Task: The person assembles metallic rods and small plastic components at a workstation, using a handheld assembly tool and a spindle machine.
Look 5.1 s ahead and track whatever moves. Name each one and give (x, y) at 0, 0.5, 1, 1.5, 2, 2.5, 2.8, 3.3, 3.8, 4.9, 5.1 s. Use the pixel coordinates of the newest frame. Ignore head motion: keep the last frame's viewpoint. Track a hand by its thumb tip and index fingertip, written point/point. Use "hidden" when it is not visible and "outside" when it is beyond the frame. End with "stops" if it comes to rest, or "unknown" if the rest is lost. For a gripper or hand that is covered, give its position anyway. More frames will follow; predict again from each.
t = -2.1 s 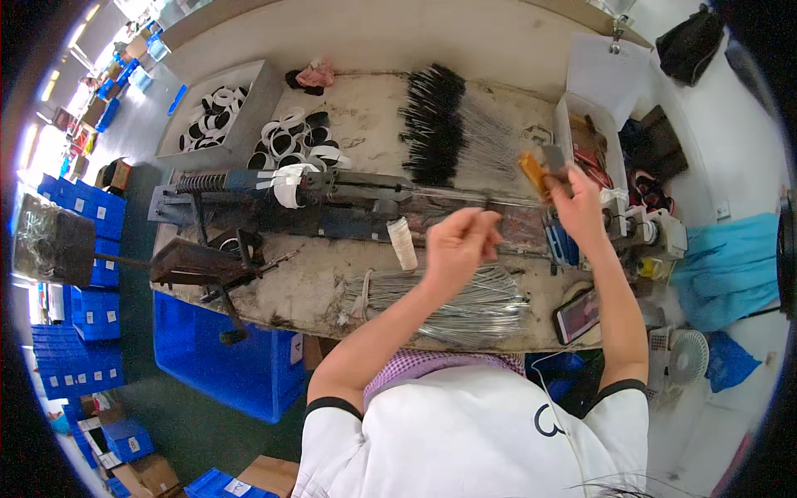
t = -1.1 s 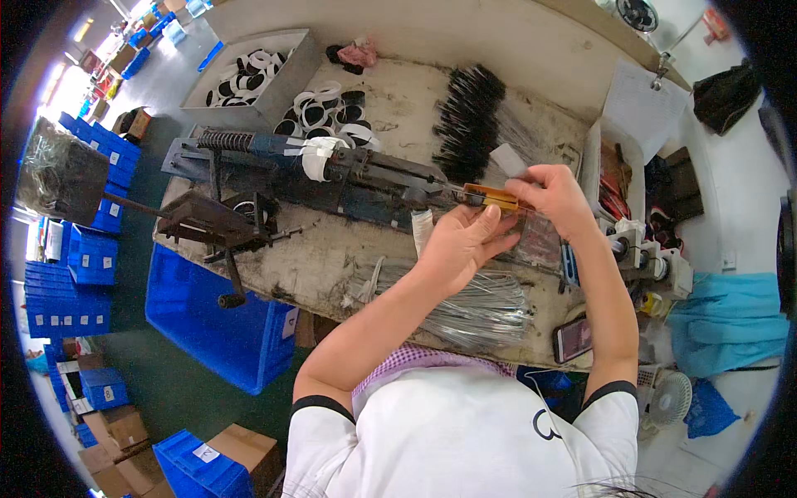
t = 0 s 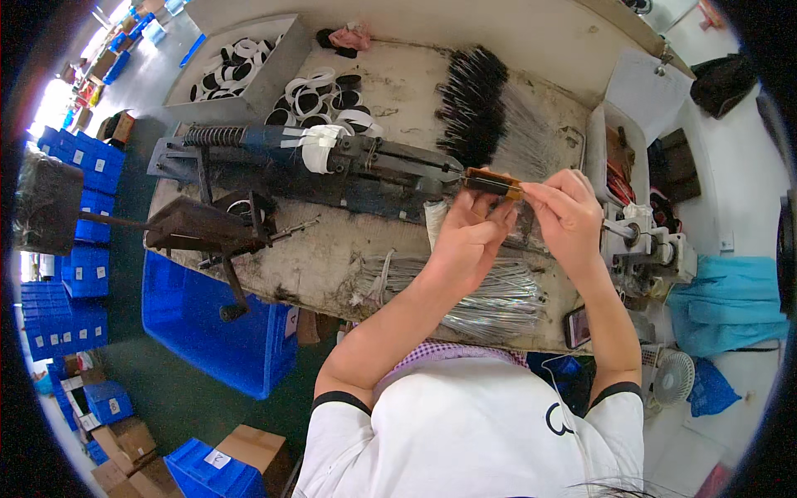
orange bristle holder: (493, 183) (494, 182) (492, 181) (494, 181) (490, 181) (498, 181) (495, 200) (519, 229) stops
flat metal blade: (501, 183) (498, 187) (497, 202) (504, 186) (536, 186) (523, 225) (559, 279) (538, 281) (650, 292) (563, 208) (540, 191)
black crank handle: (233, 311) (233, 311) (233, 311) (233, 311) (233, 311) (233, 311) (233, 311) (233, 311) (184, 321) (221, 318) (221, 318)
thin metal wire rod: (534, 195) (534, 195) (534, 195) (534, 195) (534, 195) (534, 195) (534, 195) (534, 195) (534, 195) (497, 96) hidden
thin metal wire rod: hidden hidden hidden hidden hidden hidden hidden hidden (607, 266) (520, 190) (498, 174)
left hand: (504, 225)/(491, 172) (506, 223)/(493, 175) (505, 221)/(494, 176) (506, 216)/(488, 170) (506, 215)/(488, 169) (498, 229)/(493, 182) (497, 226)/(488, 191) (449, 304)/(446, 267) (181, 302)/(156, 325) (490, 296)/(517, 233) (516, 220)/(472, 170)
right hand: (536, 196)/(532, 186) (532, 198)/(526, 191) (533, 211)/(528, 202) (536, 194)/(535, 188) (555, 191)/(550, 164) (552, 214)/(541, 197) (561, 286)/(562, 265) (540, 285)/(540, 275) (656, 285)/(656, 276) (535, 148)/(540, 141) (552, 182)/(553, 170)

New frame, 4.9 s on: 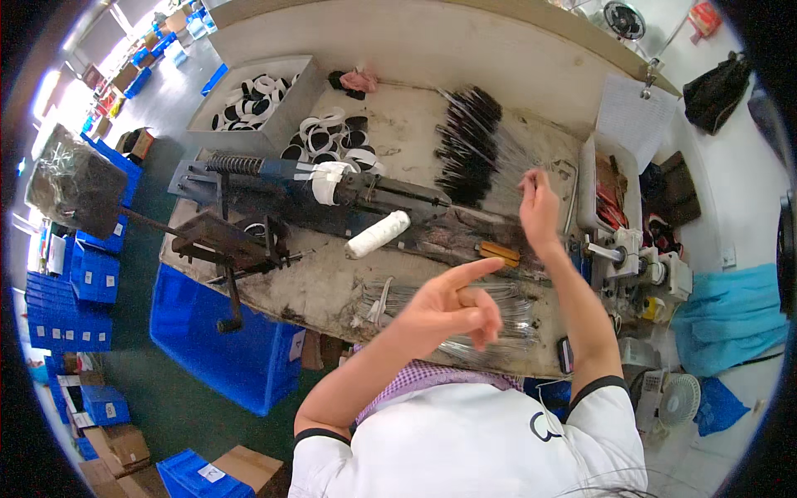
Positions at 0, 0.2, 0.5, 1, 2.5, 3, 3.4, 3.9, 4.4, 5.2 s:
orange bristle holder: (499, 254) (499, 254) (499, 254) (499, 254) (503, 255) (543, 226) (554, 214) (487, 217) (478, 215) (480, 211)
flat metal blade: (546, 235) (524, 220) (591, 236) (505, 224) hidden (569, 228) (574, 208) (497, 192) (575, 160) (478, 218)
thin metal wire rod: (506, 221) (485, 207) (534, 219) (488, 221) (508, 224) stops
left hand: (467, 310)/(498, 257) (495, 245)/(460, 203) (488, 192)/(506, 204) (468, 234)/(476, 221) (295, 260)/(308, 265) (368, 259)/(384, 265) (525, 233)/(531, 245) (475, 218)/(483, 231) (487, 236)/(487, 213) (491, 253)/(479, 205)
right hand: (524, 182)/(528, 175) (535, 212)/(535, 200) (596, 238)/(592, 229) (498, 228)/(493, 216) (527, 257)/(522, 240) (561, 229)/(565, 222) (566, 218)/(564, 217) (504, 211)/(507, 213) (573, 185)/(566, 185) (501, 230)/(500, 223)

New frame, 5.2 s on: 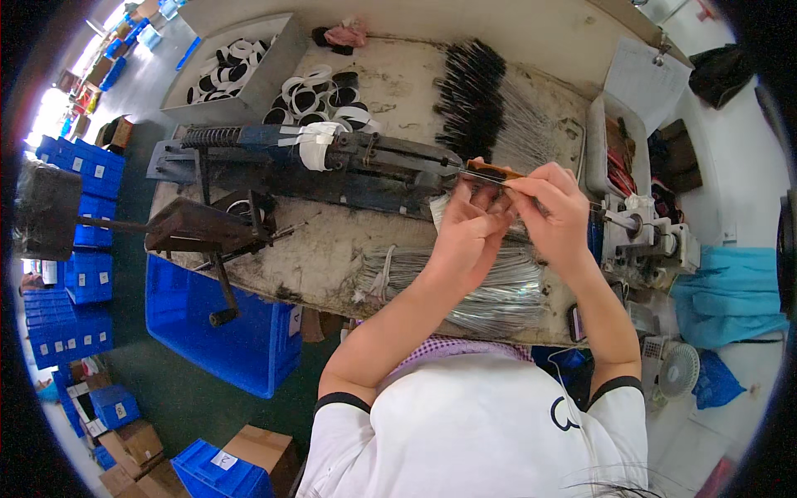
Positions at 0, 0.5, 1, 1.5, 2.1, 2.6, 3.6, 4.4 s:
flat metal blade: (491, 179) (502, 181) (504, 181) (509, 181) (505, 179) (490, 216) (509, 180) (525, 183)
right hand: (517, 193)/(516, 186) (535, 189)/(535, 185) (535, 192)/(535, 189) (541, 190)/(541, 187) (533, 189)/(532, 186) (526, 212)/(523, 211) (542, 189)/(543, 186) (551, 188)/(548, 183)

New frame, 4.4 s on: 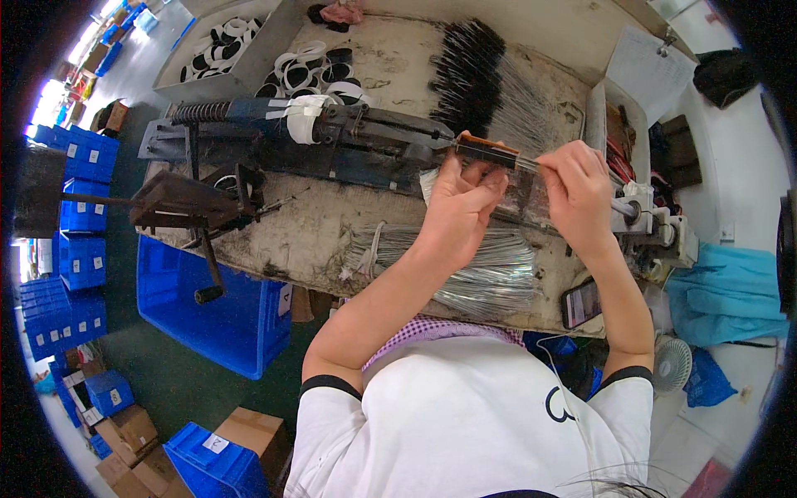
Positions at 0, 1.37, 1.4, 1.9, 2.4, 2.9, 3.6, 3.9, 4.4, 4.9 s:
orange bristle holder: (486, 149) (509, 197) stops
flat metal blade: (521, 161) (545, 260) (542, 263) (553, 272) (641, 179) (555, 132) (499, 87) (588, 157) (503, 162) (470, 151)
white wrapped lever handle: (427, 184) (427, 184) (427, 184) (427, 184) (427, 184) (392, 180) (414, 180) (414, 180) (414, 180) (446, 189)
thin metal wire rod: (524, 163) (524, 163) (524, 163) (524, 163) (524, 163) (500, 102) hidden hidden hidden hidden
thin metal wire rod: hidden hidden hidden (510, 270) (529, 99) (494, 63) (424, 60) (519, 140) (501, 160) (457, 144)
left hand: (498, 190)/(478, 138) (498, 254)/(490, 219) (495, 265)/(490, 227) (199, 278)/(166, 309) (319, 260)/(261, 249) (349, 172)/(395, 212) (537, 211)/(506, 176) (511, 126)/(523, 125) (483, 157)/(499, 155) (462, 189)/(461, 181)
right hand: (547, 168)/(544, 161) (538, 271)/(543, 257) (533, 271)/(539, 258) (578, 279)/(571, 271) (623, 181)/(621, 172) (547, 131)/(550, 122) (491, 103)/(487, 106) (608, 169)/(605, 158) (517, 170)/(505, 156) (475, 155)/(469, 149)

